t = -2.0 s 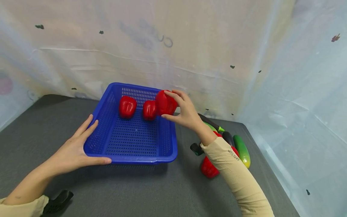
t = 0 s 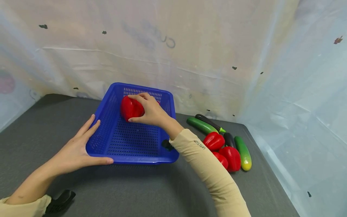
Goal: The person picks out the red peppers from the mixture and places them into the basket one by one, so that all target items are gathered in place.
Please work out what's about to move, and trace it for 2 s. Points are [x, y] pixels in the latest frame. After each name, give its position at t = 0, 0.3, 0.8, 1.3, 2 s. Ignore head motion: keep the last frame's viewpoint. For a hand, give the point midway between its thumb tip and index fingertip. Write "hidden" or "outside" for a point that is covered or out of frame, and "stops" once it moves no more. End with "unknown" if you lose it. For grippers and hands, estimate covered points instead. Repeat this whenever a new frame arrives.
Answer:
red bell pepper: [132, 109] [130, 112] [127, 119] [123, 124] [122, 125]
right hand: [126, 108] [123, 113] [120, 120] [116, 123] [116, 120]

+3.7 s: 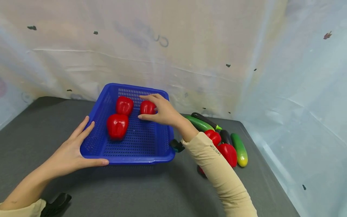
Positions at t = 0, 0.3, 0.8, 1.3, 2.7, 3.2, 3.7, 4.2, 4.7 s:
right hand: [137, 107] [141, 109] [151, 114] [162, 117] [186, 128] [193, 134] [199, 136] stops

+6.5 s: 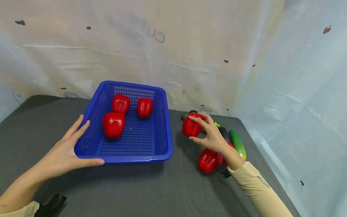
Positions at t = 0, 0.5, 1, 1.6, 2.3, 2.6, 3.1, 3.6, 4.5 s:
red bell pepper: [193, 125] [188, 120] [182, 116] [170, 110] [159, 111] [155, 114] [149, 124] [147, 128] [144, 126]
right hand: [188, 128] [183, 124] [177, 119] [165, 114] [153, 116] [149, 119] [142, 128] [141, 133] [138, 131]

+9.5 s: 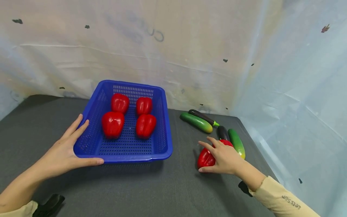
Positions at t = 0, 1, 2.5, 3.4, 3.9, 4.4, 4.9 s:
large red bell pepper: [208, 159] [201, 152] [190, 139] [186, 127] [178, 120] [169, 117] [161, 118]
right hand: [197, 157] [194, 155] [184, 142] [181, 130] [173, 123] [165, 118] [156, 118]

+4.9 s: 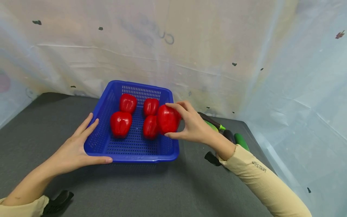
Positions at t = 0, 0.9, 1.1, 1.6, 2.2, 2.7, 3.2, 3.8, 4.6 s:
large red bell pepper: [169, 119] [147, 126] [144, 128] [136, 131] [126, 137] [121, 140] [113, 142] stops
right hand: [164, 120] [141, 126] [138, 128] [131, 132] [121, 138] [117, 140] [111, 140] [115, 129] [133, 129]

